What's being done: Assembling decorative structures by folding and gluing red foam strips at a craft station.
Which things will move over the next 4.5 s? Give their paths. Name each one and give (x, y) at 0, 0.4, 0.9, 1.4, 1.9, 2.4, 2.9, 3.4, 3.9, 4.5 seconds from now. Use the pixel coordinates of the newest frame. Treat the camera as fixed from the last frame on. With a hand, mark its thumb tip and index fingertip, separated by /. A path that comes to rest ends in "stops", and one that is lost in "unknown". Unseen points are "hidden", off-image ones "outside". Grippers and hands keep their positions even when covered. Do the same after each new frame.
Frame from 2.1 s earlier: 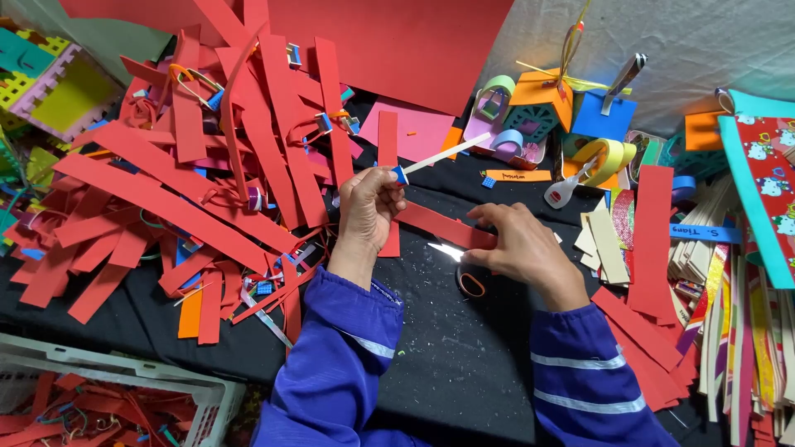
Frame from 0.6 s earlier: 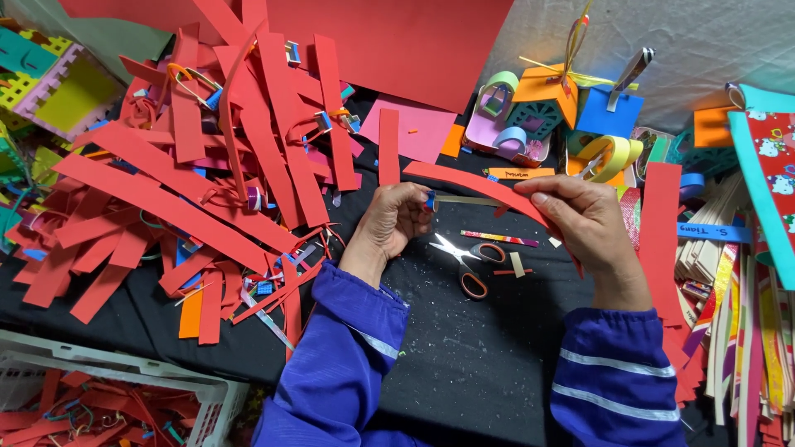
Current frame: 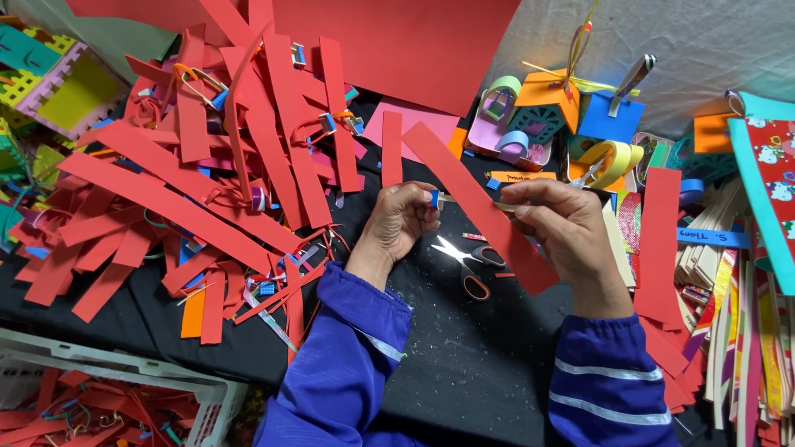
red foam strip: (479, 207) (480, 205) (495, 203) (479, 216) (495, 213) (502, 211) (493, 216) (486, 211) (483, 208) (487, 212)
thin cream strip with blue piece: (450, 200) (451, 199) (460, 196) (461, 205) (470, 203) (474, 210) (468, 212) stops
left hand: (430, 198)/(436, 190) (442, 202)/(446, 187) (450, 205)/(449, 193) (454, 199)/(449, 196) (457, 196)/(451, 197) (466, 207)/(466, 205) (463, 208)/(466, 204) (459, 205)/(462, 198) (462, 205)/(465, 198) (462, 205)/(458, 208)
right hand: (516, 209)/(505, 189) (518, 203)/(524, 174) (522, 194)/(526, 180) (485, 224)/(483, 209) (494, 219)/(495, 184) (509, 212)/(512, 180) (507, 215)/(508, 185) (498, 219)/(501, 187) (497, 220)/(502, 188) (489, 225)/(491, 186)

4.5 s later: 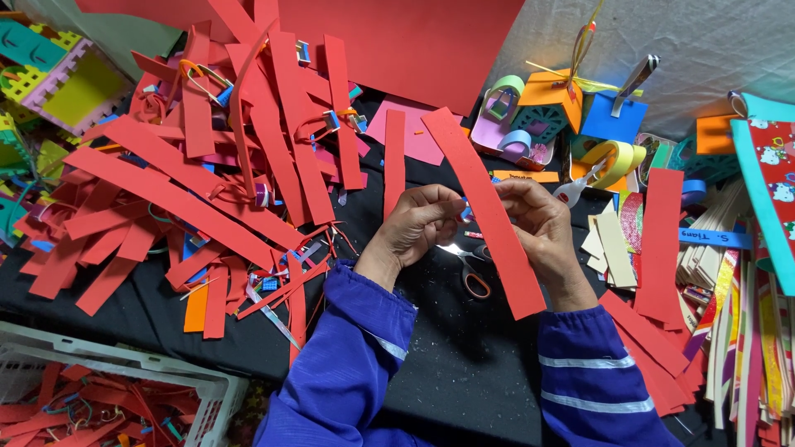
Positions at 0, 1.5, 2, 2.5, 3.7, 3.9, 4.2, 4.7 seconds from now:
red foam strip: (489, 211) (495, 184) (484, 180) (504, 183) (491, 178) (481, 179) (477, 183) (477, 185)
thin cream strip with blue piece: (467, 210) (474, 202) (484, 206) (502, 207) (488, 200) (472, 199) (465, 205) (468, 207)
left hand: (465, 204)/(460, 207) (448, 191)/(451, 192) (390, 159)/(356, 125) (463, 209)/(476, 189) (454, 205)/(450, 177) (458, 208)/(456, 174) (450, 208)/(452, 179) (449, 211)/(458, 183)
right hand: (491, 224)/(494, 185) (535, 207)/(522, 184) (516, 217)/(529, 178) (512, 201)/(528, 174) (516, 207)/(523, 166) (499, 211)/(507, 170) (494, 210)/(501, 173) (493, 212)/(500, 175)

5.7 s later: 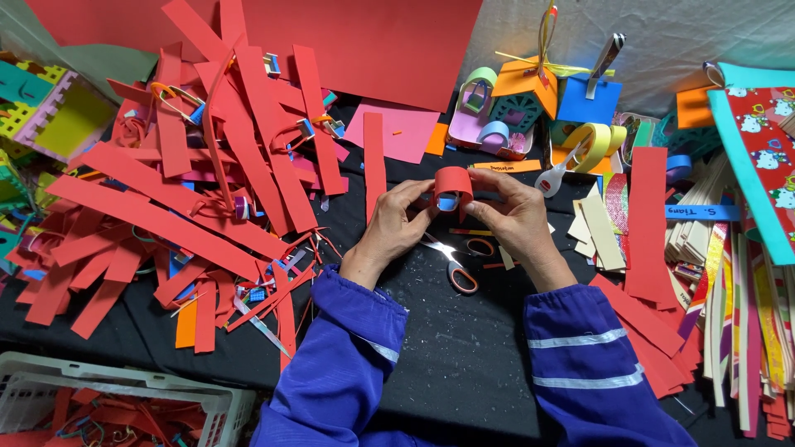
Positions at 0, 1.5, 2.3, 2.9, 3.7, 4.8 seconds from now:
red foam strip: (452, 179) (450, 180) (454, 178) (453, 181) (449, 183) (446, 143)
thin cream strip with blue piece: (447, 201) (447, 200) (451, 198) (449, 200) (446, 202) (464, 167)
left hand: (439, 207)/(441, 181) (414, 213)/(418, 182) (417, 206)/(429, 173) (416, 209)/(426, 174) (417, 217)/(419, 173) (382, 183)/(360, 132)
right hand: (465, 205)/(471, 169) (480, 208)/(484, 174) (481, 203)/(484, 170) (479, 205)/(482, 171) (479, 209)/(486, 170) (479, 197)/(488, 164)

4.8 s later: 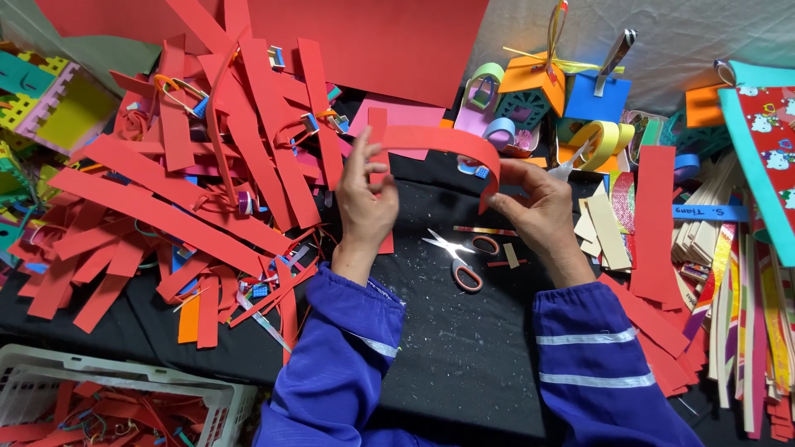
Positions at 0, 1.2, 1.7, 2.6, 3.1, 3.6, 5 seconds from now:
red foam strip: (452, 139) (486, 110) (441, 163) (220, 94) (196, 144) stops
thin cream strip with blue piece: (471, 164) (483, 152) (456, 185) (232, 108) (223, 150) stops
red foam strip: (381, 171) (381, 171) (381, 171) (381, 171) (381, 171) (381, 171) (391, 154)
thin patterned strip with cream back: (488, 231) (488, 231) (488, 231) (488, 231) (488, 231) (483, 230) (489, 201)
left hand: (386, 179)/(365, 127) (406, 183)/(346, 126) (408, 177)/(400, 130) (302, 153)/(268, 129) (292, 154)/(277, 130) (373, 173)/(359, 149) (381, 175)/(387, 154)
right hand: (484, 195)/(494, 161) (498, 184)/(512, 152) (483, 201)/(491, 164) (499, 190)/(508, 158) (492, 198)/(499, 168) (490, 241)/(477, 224) (485, 206)/(485, 197)

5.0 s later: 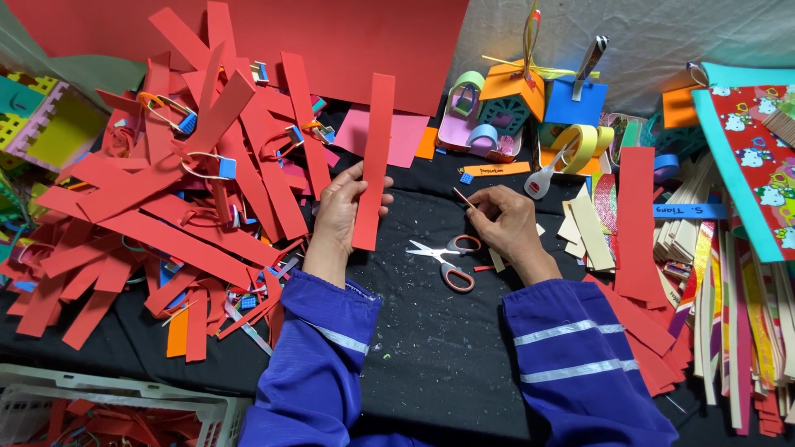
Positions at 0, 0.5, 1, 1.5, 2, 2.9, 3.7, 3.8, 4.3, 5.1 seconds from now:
red foam strip: (374, 163) (457, 200) (443, 195) (427, 189) (416, 190) (419, 200) (427, 201) (424, 201) (419, 203) (415, 200)
left hand: (367, 184)/(372, 163) (468, 215)/(470, 216) (437, 189)/(457, 212) (440, 190)/(435, 196) (423, 185)/(423, 198) (421, 206)/(420, 189) (427, 206)/(425, 182) (423, 204)/(424, 183) (418, 205)/(420, 185) (419, 202)/(407, 176)

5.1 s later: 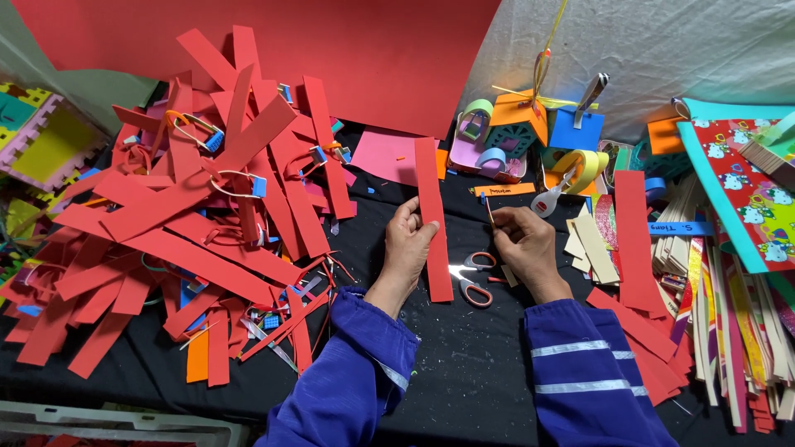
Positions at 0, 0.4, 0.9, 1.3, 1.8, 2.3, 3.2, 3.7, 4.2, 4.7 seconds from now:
thin patterned strip with cream back: (489, 214) (499, 221) (496, 220) (491, 243) stops
small white glue bottle: (547, 201) (547, 201) (547, 201) (547, 201) (547, 201) (547, 201) (543, 243) (608, 195) (545, 179) hidden
orange label with handwriting: (504, 189) (504, 189) (504, 189) (504, 189) (504, 189) (490, 204) (482, 222) stops
right hand: (495, 229)/(492, 215) (511, 226)/(508, 210) (492, 228)/(495, 214) (521, 215)/(516, 203) (500, 221)/(491, 222) (510, 208)/(494, 188) (548, 232)/(559, 223) (553, 207)/(545, 202) (527, 193)/(525, 195) (521, 201)/(517, 201)

